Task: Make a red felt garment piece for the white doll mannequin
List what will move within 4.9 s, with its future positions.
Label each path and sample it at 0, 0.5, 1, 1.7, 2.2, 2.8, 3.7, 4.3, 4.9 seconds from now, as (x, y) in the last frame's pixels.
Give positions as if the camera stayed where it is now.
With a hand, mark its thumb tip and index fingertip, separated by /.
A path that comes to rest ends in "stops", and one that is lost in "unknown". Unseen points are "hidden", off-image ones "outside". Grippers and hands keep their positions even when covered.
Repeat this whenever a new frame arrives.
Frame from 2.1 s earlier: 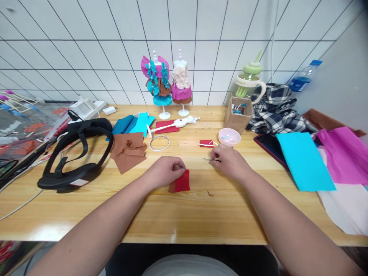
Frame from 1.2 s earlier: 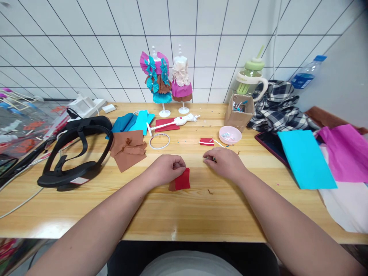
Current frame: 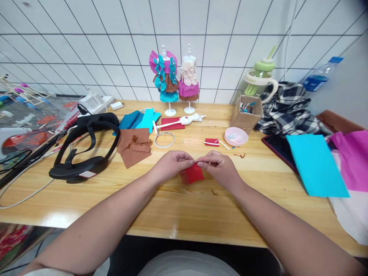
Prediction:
red and brown felt piece: (193, 173) (193, 175) (192, 173) (197, 177) (195, 175) (196, 176) (195, 177) (194, 163) (194, 163)
left hand: (197, 163)/(195, 165) (197, 164)/(195, 164) (197, 166)/(195, 167) (195, 168)/(197, 166) (191, 166)/(194, 167) (192, 167)/(194, 168) (192, 173)/(195, 174) (197, 177)/(195, 160) (194, 169)/(194, 169)
right hand: (198, 163)/(195, 161) (199, 164)/(194, 162) (198, 167)/(196, 164) (204, 166)/(200, 166) (205, 168)/(201, 167) (206, 167)/(199, 166) (203, 168)/(202, 168) (203, 165)/(203, 165) (202, 167)/(201, 168)

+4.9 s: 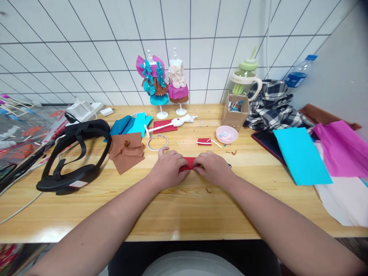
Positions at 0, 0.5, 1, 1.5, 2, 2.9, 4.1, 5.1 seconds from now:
red and brown felt piece: (188, 163) (190, 163) (191, 164) (190, 162) (186, 160) (189, 162) (180, 168) (180, 168)
thin white tape roll: (157, 143) (157, 143) (157, 143) (157, 143) (157, 143) (157, 143) (182, 145) (181, 155)
left hand: (188, 169)/(188, 169) (187, 169)/(185, 169) (187, 167)/(184, 168) (186, 165)/(182, 164) (181, 158)/(181, 156) (188, 163)/(187, 162) (179, 156)/(180, 157) (187, 170)/(192, 168)
right hand: (196, 167)/(196, 168) (197, 167)/(196, 169) (198, 165)/(199, 167) (197, 163)/(200, 165) (209, 150)/(206, 149) (199, 158)/(197, 156) (196, 161)/(196, 140) (194, 164)/(192, 160)

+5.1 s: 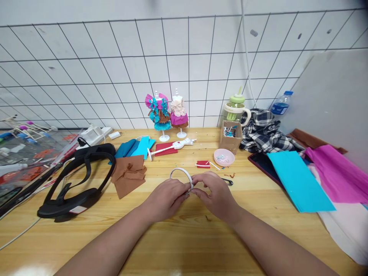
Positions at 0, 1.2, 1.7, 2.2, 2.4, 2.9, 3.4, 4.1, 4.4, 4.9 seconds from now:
thin white tape roll: (181, 179) (178, 173) (153, 158) (153, 162) stops
short white tape strip: hidden (186, 184) (195, 183) (191, 185) (192, 185) (192, 186) (188, 175) (192, 185) (188, 184) (188, 182)
left hand: (187, 194)/(192, 192) (179, 179)/(180, 182) (166, 168)/(166, 162) (187, 188)/(186, 185) (187, 189)/(185, 178) (187, 188)/(186, 191) (183, 180)/(190, 178) (190, 190)/(194, 188) (187, 185)/(187, 188) (185, 185)/(188, 188)
right hand: (193, 189)/(192, 185) (194, 185)/(194, 190) (200, 180)/(199, 185) (198, 182)/(198, 185) (198, 182)/(198, 186) (198, 182)/(198, 185) (197, 182)/(193, 178) (195, 186)/(195, 189) (191, 188)/(188, 187) (192, 188)/(188, 185)

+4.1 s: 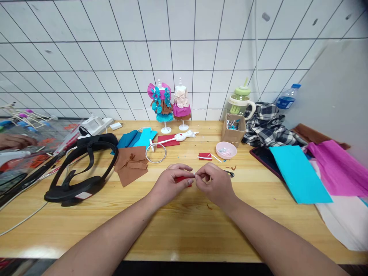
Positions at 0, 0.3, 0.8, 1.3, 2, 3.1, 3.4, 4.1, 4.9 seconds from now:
short white tape strip: (194, 176) (190, 175) (191, 173) (192, 176) (196, 172) (191, 181) (192, 183) (213, 161) (213, 161)
left hand: (193, 180)/(196, 178) (189, 175)/(189, 177) (188, 175)/(190, 178) (190, 177)/(191, 180) (190, 180)/(190, 182) (192, 187)/(189, 188) (188, 188)/(192, 191) (185, 177)/(189, 178) (190, 177)/(190, 182)
right hand: (197, 176)/(198, 179) (194, 178)/(190, 177) (194, 178)/(190, 175) (194, 177)/(193, 178) (201, 170)/(201, 172) (193, 181)/(191, 181) (193, 182)/(193, 186) (199, 175)/(198, 178) (204, 171)/(203, 173)

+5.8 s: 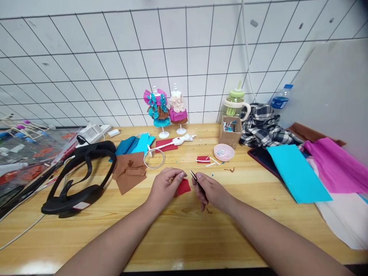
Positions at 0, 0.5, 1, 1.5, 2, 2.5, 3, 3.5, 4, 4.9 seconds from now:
black thread snips: (199, 186) (197, 189) (197, 187) (202, 180) (201, 183) (199, 181) (212, 201) stops
left hand: (184, 174)/(186, 177) (187, 178)/(188, 181) (185, 175)/(187, 177) (185, 184)/(176, 153) (183, 184)/(178, 154) (185, 184)/(180, 157) (185, 184)/(182, 159) (185, 183)/(182, 160) (189, 185)/(184, 161) (190, 182)/(183, 161)
right hand: (195, 173)/(194, 184) (192, 176)/(192, 189) (194, 175)/(196, 188) (201, 182)/(205, 180) (201, 179)/(197, 180) (199, 175)/(198, 177) (204, 174)/(203, 175) (198, 176)/(198, 178) (193, 183)/(192, 184) (195, 180)/(193, 176)

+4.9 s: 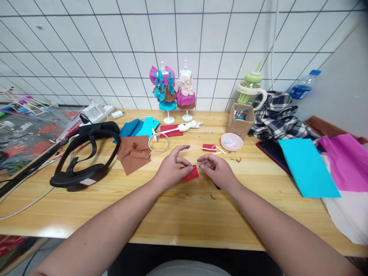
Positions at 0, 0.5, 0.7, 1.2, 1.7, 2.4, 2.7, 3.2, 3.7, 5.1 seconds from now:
left hand: (195, 168)/(189, 147) (194, 174)/(194, 155) (191, 171)/(194, 157) (189, 171)/(195, 158) (187, 171)/(195, 160) (187, 171)/(195, 166) (187, 175)/(192, 172) (189, 175)/(192, 164) (190, 172)/(197, 161) (190, 170)/(195, 160)
right hand: (200, 166)/(198, 162) (201, 171)/(199, 171) (201, 171)/(197, 169) (200, 170)/(197, 170) (201, 171)/(198, 169) (203, 172)/(196, 172) (204, 170)/(197, 172) (199, 172)/(199, 171) (199, 170)/(198, 169) (201, 171)/(202, 173)

